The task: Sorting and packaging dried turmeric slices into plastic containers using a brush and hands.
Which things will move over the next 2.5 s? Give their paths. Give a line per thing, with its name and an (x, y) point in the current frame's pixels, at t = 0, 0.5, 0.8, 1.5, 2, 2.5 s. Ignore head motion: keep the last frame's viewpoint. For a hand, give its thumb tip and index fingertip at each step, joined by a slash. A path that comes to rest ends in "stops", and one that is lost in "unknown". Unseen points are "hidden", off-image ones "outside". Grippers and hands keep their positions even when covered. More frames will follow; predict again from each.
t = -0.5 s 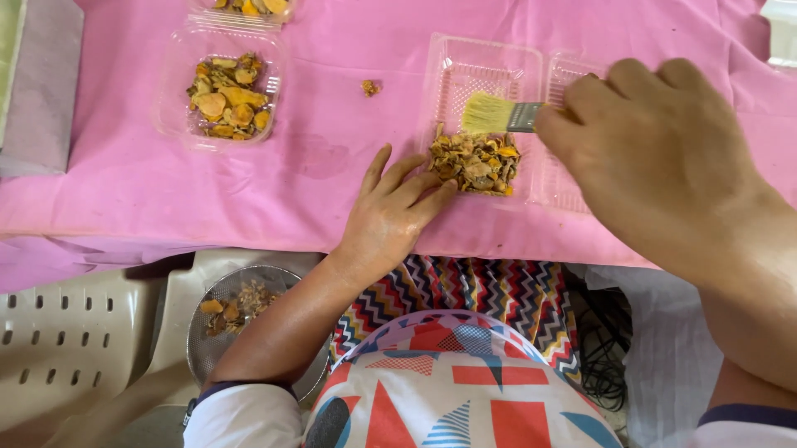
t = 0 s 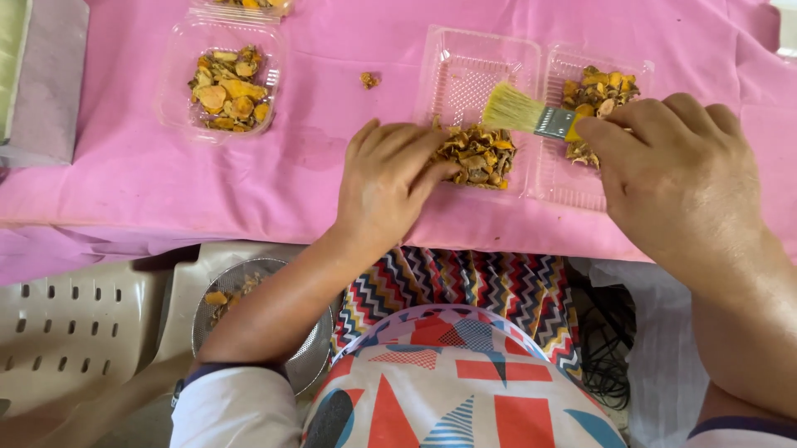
yellow paintbrush: (555, 122) (554, 134) (513, 122) (574, 122) (601, 131) (605, 142)
left hand: (455, 163)/(446, 137) (493, 146)/(497, 111) (438, 131)/(439, 97) (444, 143)/(459, 144) (468, 163)/(454, 170) (456, 149)/(461, 161)
right hand: (611, 130)/(587, 131) (615, 152)/(586, 143) (565, 128)/(541, 131) (634, 145)/(601, 132) (647, 159)/(628, 138) (641, 175)/(630, 147)

